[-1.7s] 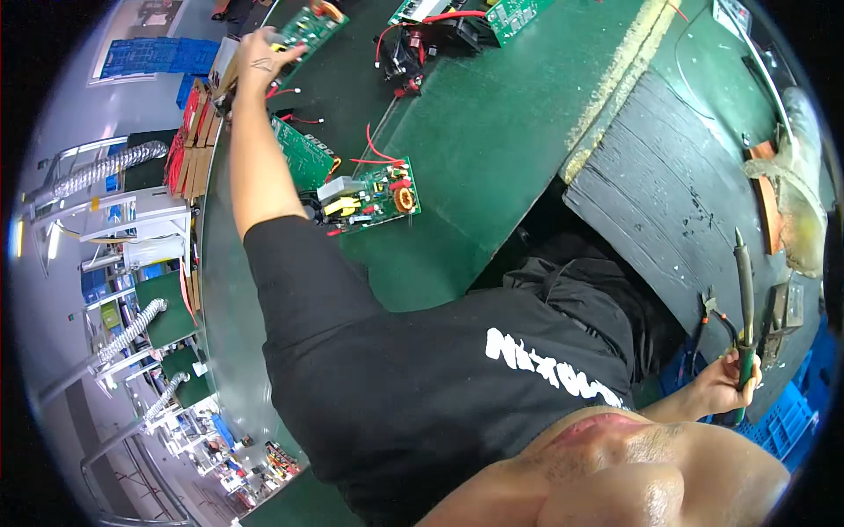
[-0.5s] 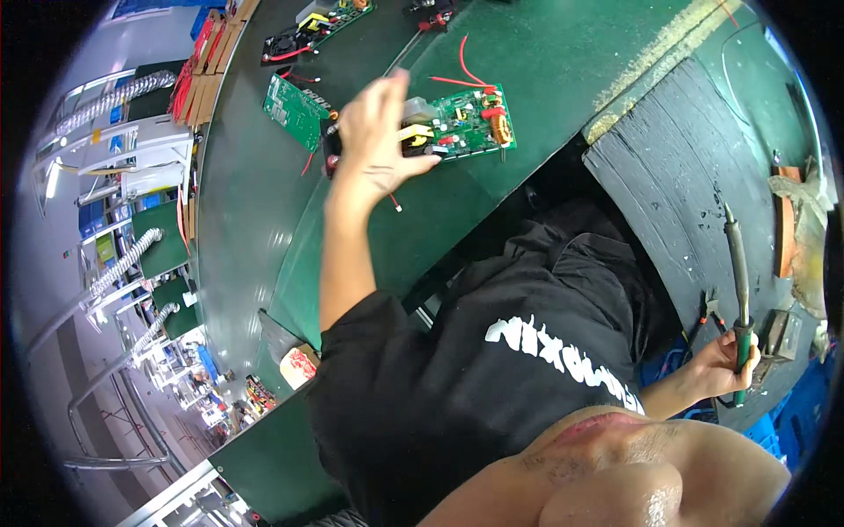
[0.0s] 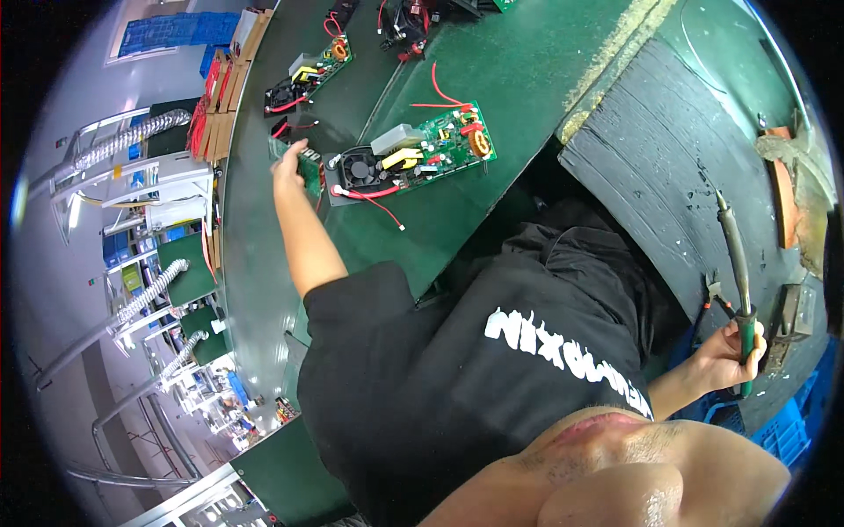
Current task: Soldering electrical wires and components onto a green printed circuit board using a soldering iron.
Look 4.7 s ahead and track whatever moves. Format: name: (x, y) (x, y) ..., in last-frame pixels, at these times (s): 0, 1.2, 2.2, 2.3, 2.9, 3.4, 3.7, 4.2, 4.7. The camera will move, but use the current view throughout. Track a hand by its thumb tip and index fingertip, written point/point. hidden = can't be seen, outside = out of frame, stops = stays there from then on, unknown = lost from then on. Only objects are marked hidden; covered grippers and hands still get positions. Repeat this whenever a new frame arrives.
green-handled soldering iron: (741, 290) (743, 333) (732, 326) (737, 328) (738, 332) (734, 355) (735, 359) (728, 360) (729, 349)
green circuit board with fan and red wires: (302, 161) (608, 103) (588, 80) (619, 77) (623, 112) stops
black vented panel with socket: hidden hidden hidden hidden hidden hidden hidden (738, 150) (727, 137)
left hand: (304, 139)/(294, 153) (549, 136)/(558, 138) (590, 64)/(599, 45) (606, 60)/(613, 39) unknown
right hand: (754, 360)/(755, 342) (748, 398)/(750, 382) (739, 398)/(743, 380) (741, 397)/(745, 378) (743, 395)/(742, 380) (729, 418)/(731, 404) (726, 424)/(731, 408) stops

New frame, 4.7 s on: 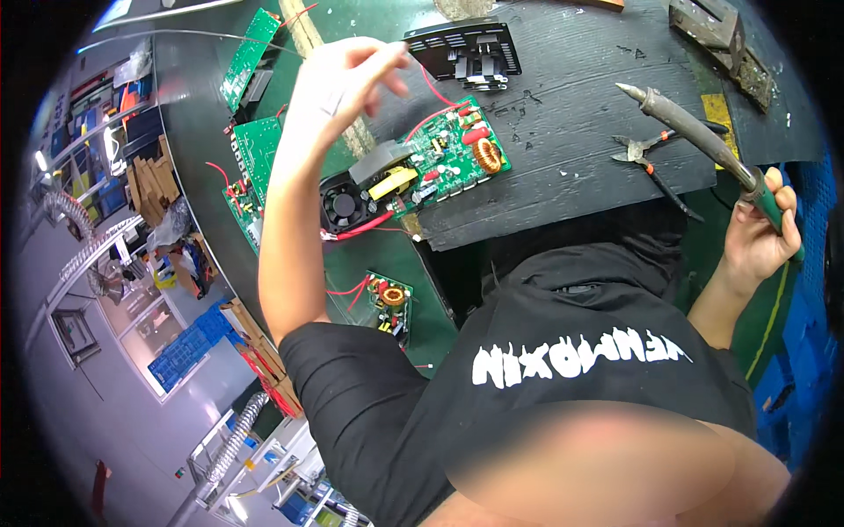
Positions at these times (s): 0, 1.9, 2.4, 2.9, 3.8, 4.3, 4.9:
green-handled soldering iron: (719, 153) hidden hidden hidden (762, 84) (808, 165) (798, 157)
black vented panel with socket: (462, 55) (471, 70) (476, 67) (473, 59) (469, 48) (472, 53) (475, 53)
silver solder wire: (224, 37) (357, 110) (359, 106) (344, 97) (319, 81) (301, 75) (304, 75)
left hand: (412, 48)/(407, 57) (458, 112)/(453, 111) (463, 111)/(457, 109) unknown

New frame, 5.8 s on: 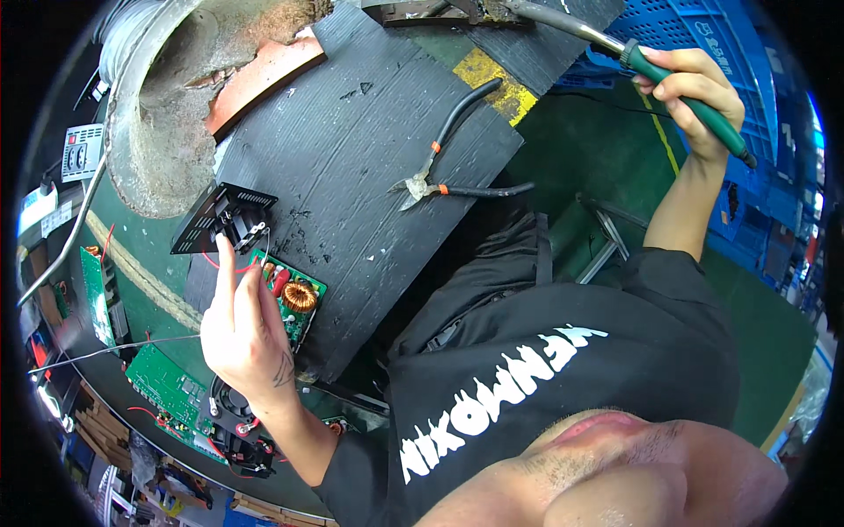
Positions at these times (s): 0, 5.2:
green-handled soldering iron: (609, 45) (432, 107)
black vented panel with socket: (224, 220) (243, 231)
right hand: (674, 97)/(662, 88) (575, 93)/(526, 86)

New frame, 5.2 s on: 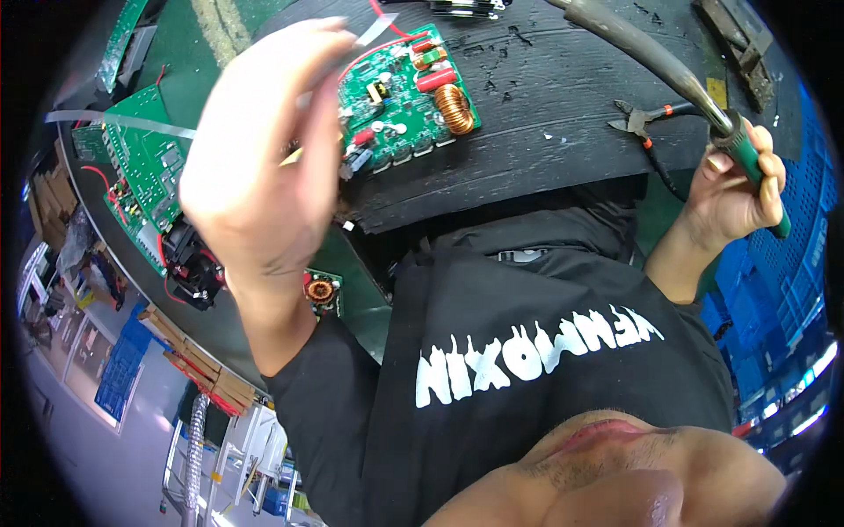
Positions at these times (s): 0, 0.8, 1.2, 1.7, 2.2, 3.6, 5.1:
green-handled soldering iron: (686, 86) (688, 94) (686, 93) (689, 101) (683, 101) (666, 91) (669, 97)
right hand: (776, 189)/(765, 157) (773, 198)/(767, 170) (775, 198)/(770, 169) (773, 197)/(768, 167) (769, 197)/(763, 168) (759, 168)/(741, 134) (756, 177)/(741, 144)

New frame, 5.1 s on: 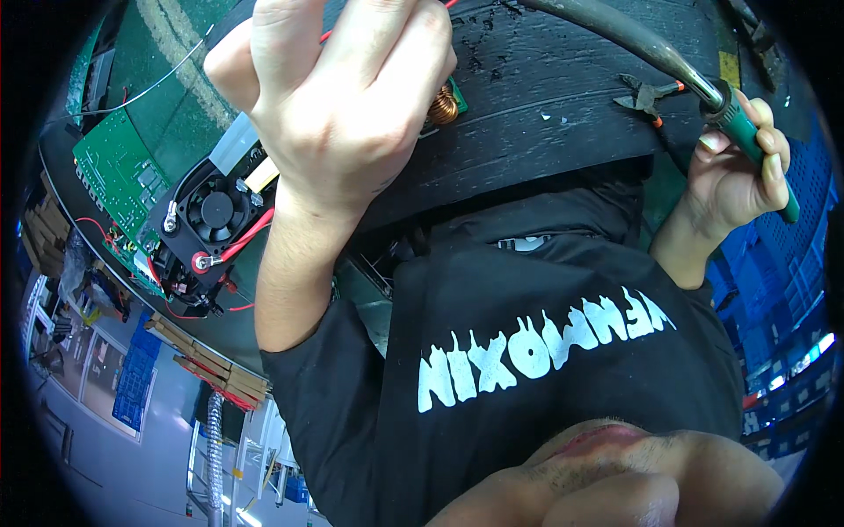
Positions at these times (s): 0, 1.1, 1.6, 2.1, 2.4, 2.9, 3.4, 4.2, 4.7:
green-handled soldering iron: (683, 72) (700, 77) (702, 73) (697, 72) (695, 71) (687, 59) (679, 55) (689, 64) (691, 71)
green circuit board with fan and red wires: (257, 166) (257, 166) (257, 166) (257, 166) (257, 166) (257, 166) (257, 166) (283, 151) (281, 150)

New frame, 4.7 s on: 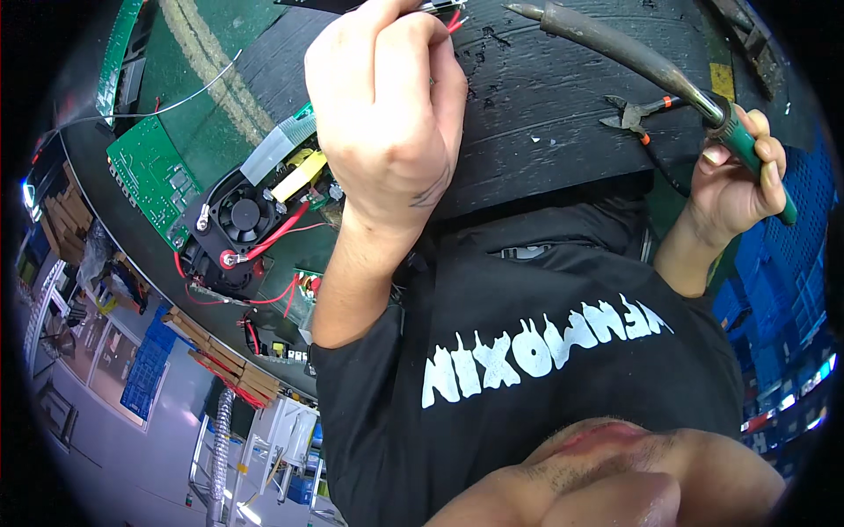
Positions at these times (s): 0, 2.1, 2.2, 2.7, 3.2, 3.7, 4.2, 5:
green-handled soldering iron: (681, 87) (673, 63) (673, 63) (658, 63) (662, 59) (660, 59) (682, 66) (692, 63)
right hand: (774, 171)/(760, 141) (774, 152)/(754, 114) (774, 151)/(754, 114) (763, 149)/(746, 112) (763, 146)/(745, 111) (764, 143)/(747, 108) (776, 158)/(763, 122) (784, 169)/(772, 139)

